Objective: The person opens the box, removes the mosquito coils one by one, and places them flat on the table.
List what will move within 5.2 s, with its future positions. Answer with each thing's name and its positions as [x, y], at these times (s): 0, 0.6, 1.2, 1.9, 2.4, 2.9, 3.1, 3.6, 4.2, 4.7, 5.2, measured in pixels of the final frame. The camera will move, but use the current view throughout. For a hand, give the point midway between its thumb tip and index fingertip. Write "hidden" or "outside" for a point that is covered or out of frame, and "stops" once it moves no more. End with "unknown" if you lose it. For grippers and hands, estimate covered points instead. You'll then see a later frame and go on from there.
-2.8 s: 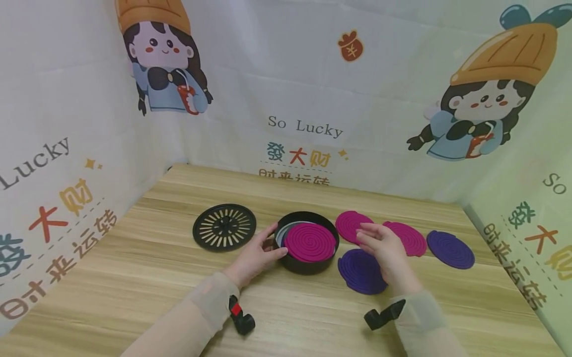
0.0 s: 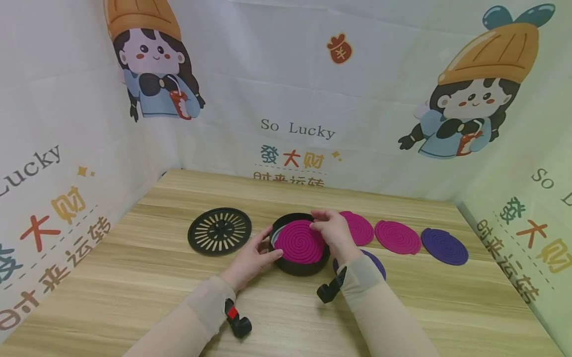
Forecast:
pink mosquito coil: [300, 242] [299, 241] [297, 241] [297, 240] [297, 239] [297, 239] [297, 239] [296, 239] [297, 239] [305, 232] [324, 230]
right hand: [303, 216] [302, 216] [301, 218] [298, 221] [299, 220] [298, 220] [297, 221] [296, 223] [298, 222] [309, 217] [326, 216]

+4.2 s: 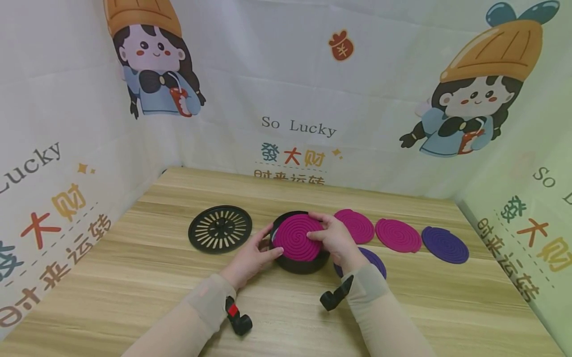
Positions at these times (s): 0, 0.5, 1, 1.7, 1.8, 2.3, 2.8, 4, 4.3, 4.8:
pink mosquito coil: [298, 237] [305, 230] [325, 229] [359, 238] [362, 240] [379, 249] [397, 260] [415, 274] stops
right hand: [299, 220] [310, 215] [327, 215] [355, 224] [359, 226] [378, 235] [395, 244] [410, 258] [407, 258] [413, 259]

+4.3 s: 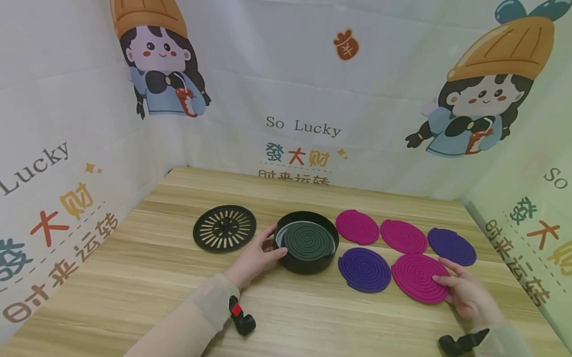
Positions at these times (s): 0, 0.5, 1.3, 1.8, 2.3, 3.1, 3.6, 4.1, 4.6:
right hand: [413, 260] [419, 261] [424, 260] [426, 260] [430, 258] [358, 223] [322, 215] [308, 214] [304, 215]

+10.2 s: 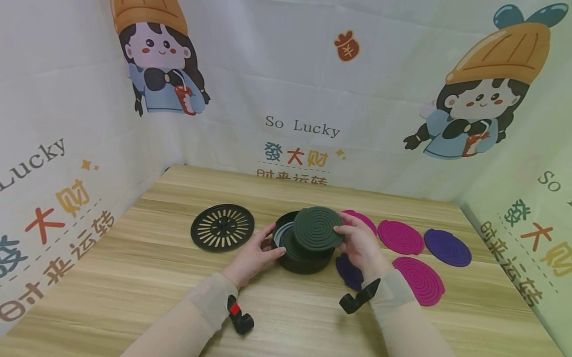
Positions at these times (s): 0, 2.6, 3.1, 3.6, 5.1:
dark green mosquito coil: [318, 228] hidden hidden [476, 292] [473, 292]

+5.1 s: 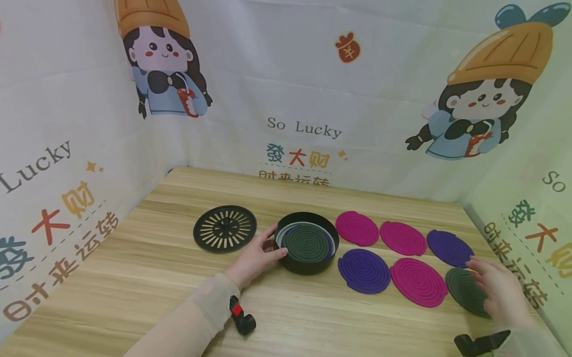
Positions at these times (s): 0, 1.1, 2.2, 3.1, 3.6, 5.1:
right hand: [443, 249] [325, 215] [305, 218] stops

